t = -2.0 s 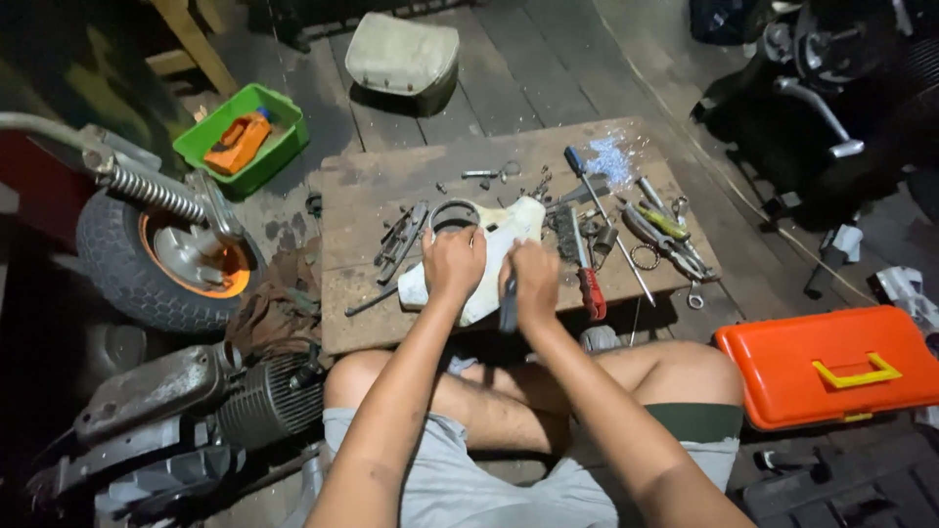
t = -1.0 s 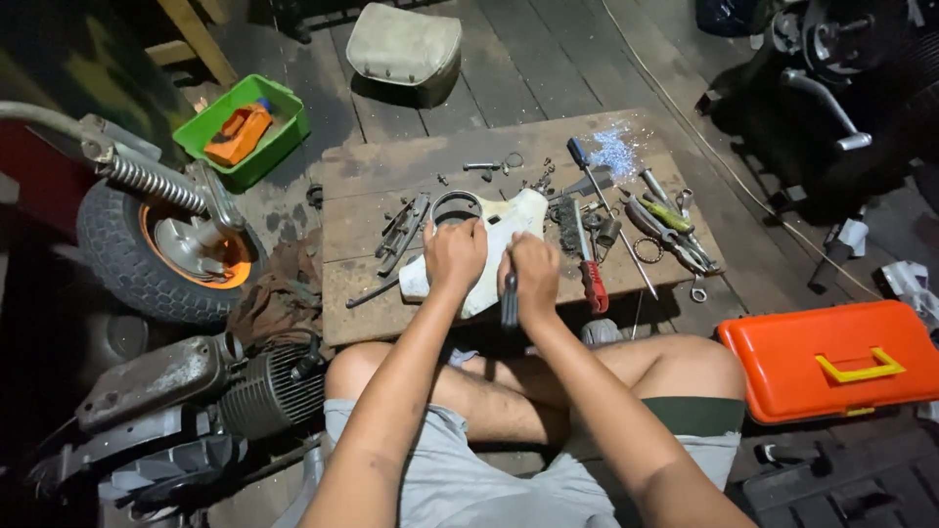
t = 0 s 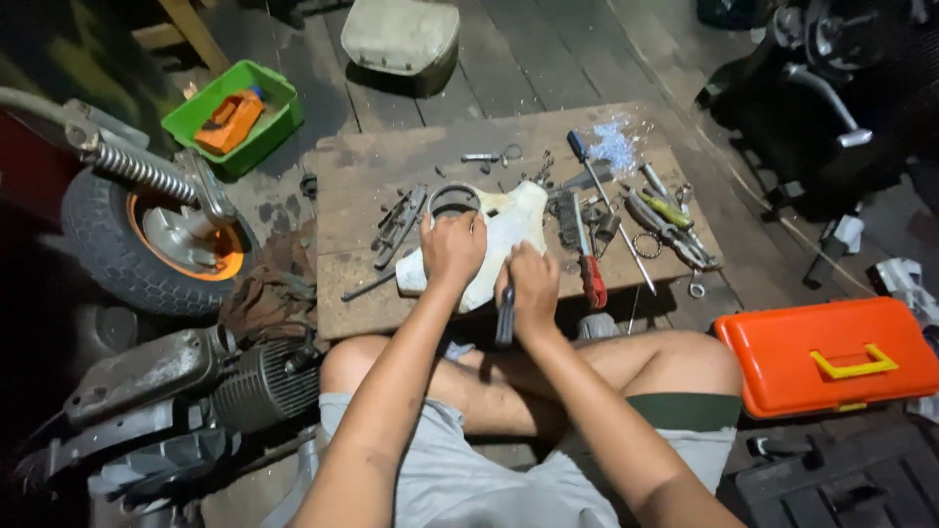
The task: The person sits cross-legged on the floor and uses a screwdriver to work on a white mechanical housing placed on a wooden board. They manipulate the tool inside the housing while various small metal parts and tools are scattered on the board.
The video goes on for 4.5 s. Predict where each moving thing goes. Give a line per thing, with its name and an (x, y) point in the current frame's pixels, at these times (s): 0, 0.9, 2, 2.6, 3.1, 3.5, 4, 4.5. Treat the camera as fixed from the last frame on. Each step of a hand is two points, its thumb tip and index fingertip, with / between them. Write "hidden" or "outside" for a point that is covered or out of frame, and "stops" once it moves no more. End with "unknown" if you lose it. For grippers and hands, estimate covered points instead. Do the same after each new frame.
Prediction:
black-handled hand tool: (505, 317) (541, 258) (529, 273) (532, 274) (544, 263) (544, 266) (547, 276) (539, 249)
right hand: (508, 260)/(506, 261) (525, 227)/(531, 221) (519, 240)/(524, 237) (521, 239)/(527, 239) (524, 237)/(533, 235) (524, 232)/(534, 233) (527, 240)/(532, 239) (526, 223)/(530, 227)

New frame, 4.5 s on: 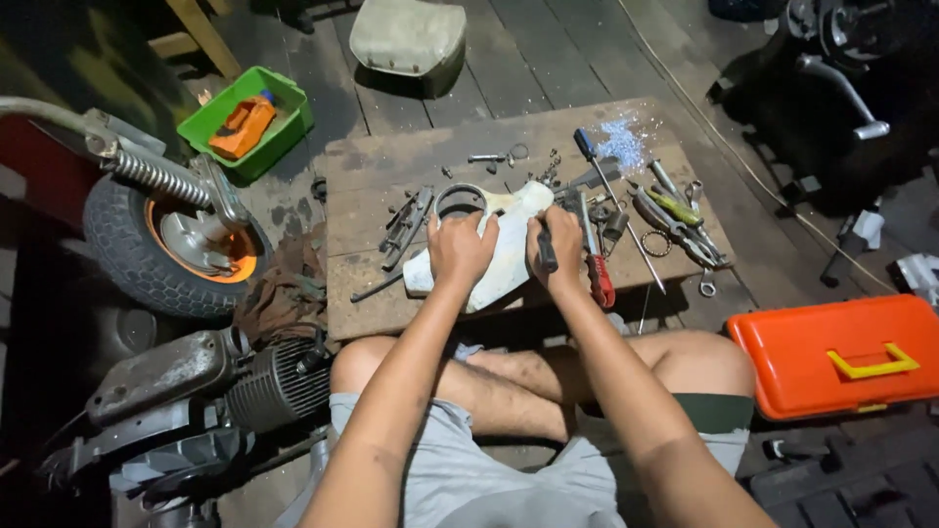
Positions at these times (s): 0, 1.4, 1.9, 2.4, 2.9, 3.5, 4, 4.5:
black-handled hand tool: (546, 246) (549, 252) (552, 247) (545, 263) (533, 275) (521, 303) (516, 296) (520, 281)
right hand: (533, 220)/(536, 224) (535, 229)/(537, 228) (542, 224)/(539, 224) (535, 237)/(535, 232) (529, 236)/(527, 232) (517, 258)/(517, 258) (512, 248)/(513, 251) (513, 241)/(515, 242)

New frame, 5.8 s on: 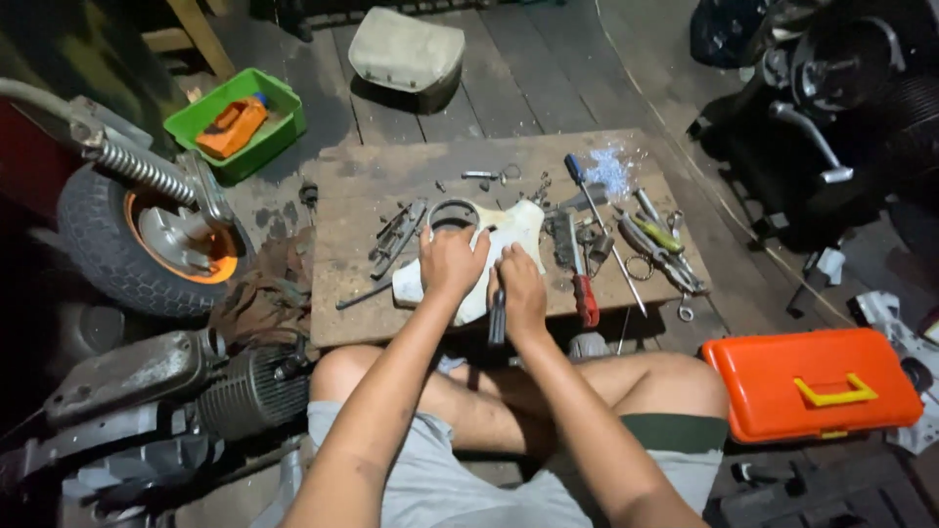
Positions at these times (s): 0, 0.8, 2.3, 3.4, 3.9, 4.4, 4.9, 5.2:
black-handled hand tool: (497, 315) (510, 305) (510, 311) (510, 308) (517, 295) (514, 333) (516, 316) (516, 332)
right hand: (492, 267)/(500, 268) (507, 258)/(514, 250) (503, 263)/(508, 260) (504, 260)/(511, 259) (512, 252)/(517, 251) (506, 278)/(512, 281) (505, 269)/(510, 268) (507, 281)/(513, 282)

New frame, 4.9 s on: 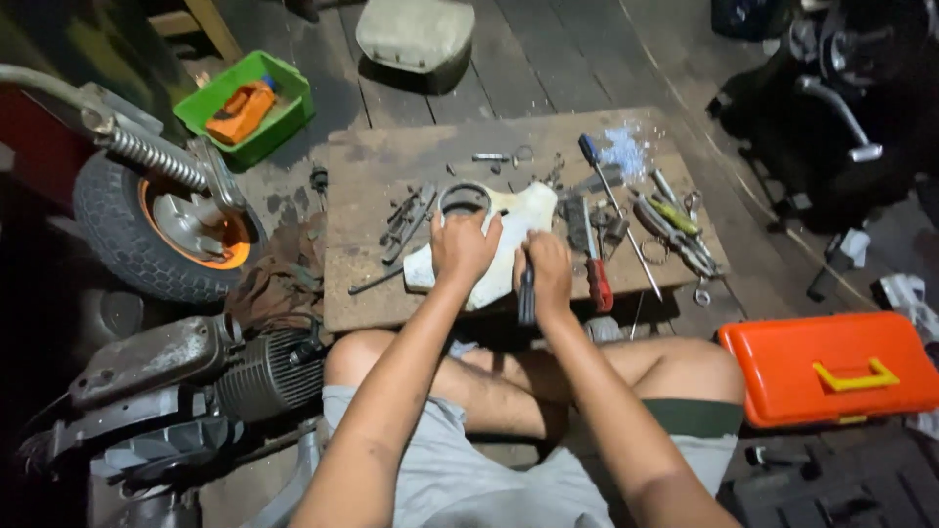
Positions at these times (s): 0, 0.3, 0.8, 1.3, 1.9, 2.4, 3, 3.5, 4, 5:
black-handled hand tool: (527, 295) (527, 310) (532, 281) (552, 282) (561, 297) (563, 278) (566, 287) (558, 260) (560, 270) (555, 260)
right hand: (516, 247)/(522, 246) (519, 259)/(525, 260) (522, 236)/(526, 235) (525, 242)/(532, 234) (534, 254)/(537, 249) (536, 239)/(542, 235) (545, 251)/(550, 246) (541, 227)/(545, 222) (540, 239)/(546, 235) (540, 228)/(542, 224)

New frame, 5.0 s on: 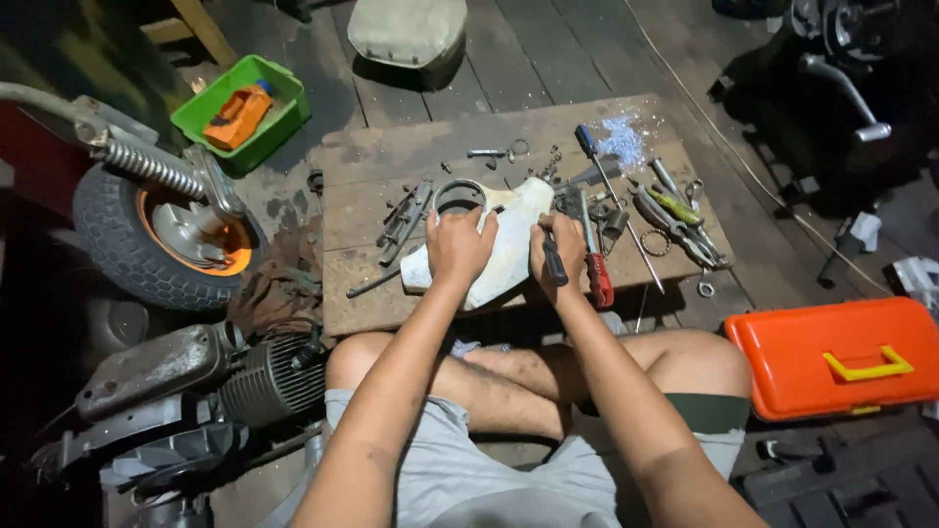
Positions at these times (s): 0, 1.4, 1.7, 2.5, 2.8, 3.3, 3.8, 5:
black-handled hand tool: (553, 258) (553, 265) (559, 275) (562, 277) (564, 286) (557, 280) (552, 262) (541, 259)
right hand: (538, 227)/(540, 223) (537, 233)/(540, 230) (540, 240)/(544, 239) (539, 242)/(544, 240) (544, 250)/(548, 250) (541, 245)/(547, 245) (536, 232)/(543, 229) (532, 227)/(538, 229)

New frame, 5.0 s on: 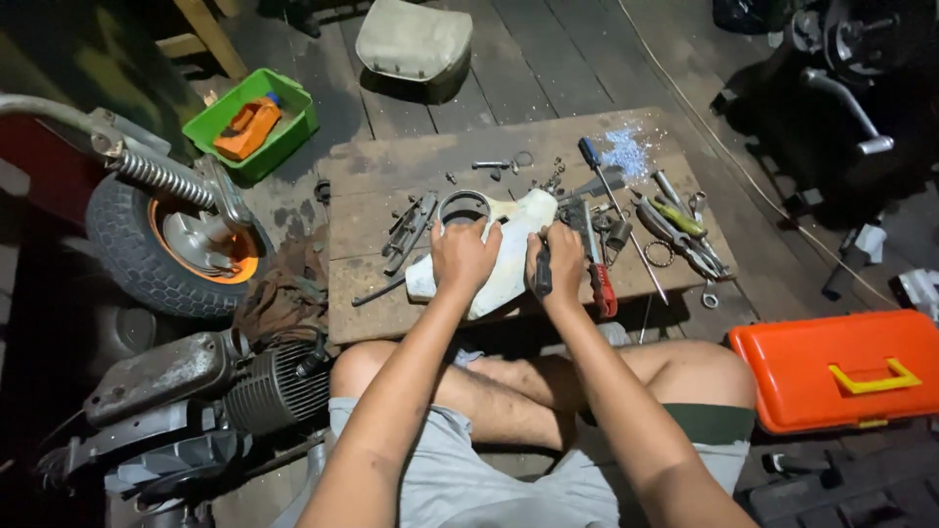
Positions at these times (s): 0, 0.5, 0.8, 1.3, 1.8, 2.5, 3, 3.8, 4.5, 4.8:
black-handled hand tool: (543, 267) (541, 249) (533, 259) (533, 252) (534, 258) (534, 276) (530, 282) (547, 267) (570, 278) (569, 274)
left hand: (496, 225)/(484, 222) (497, 225)/(485, 223) (496, 223)/(484, 221) (495, 226)/(483, 223) (496, 225)/(484, 222) (500, 228)/(488, 227) (500, 225)/(487, 225) (506, 231)/(486, 228) (518, 233)/(490, 226) (518, 236)/(489, 227)

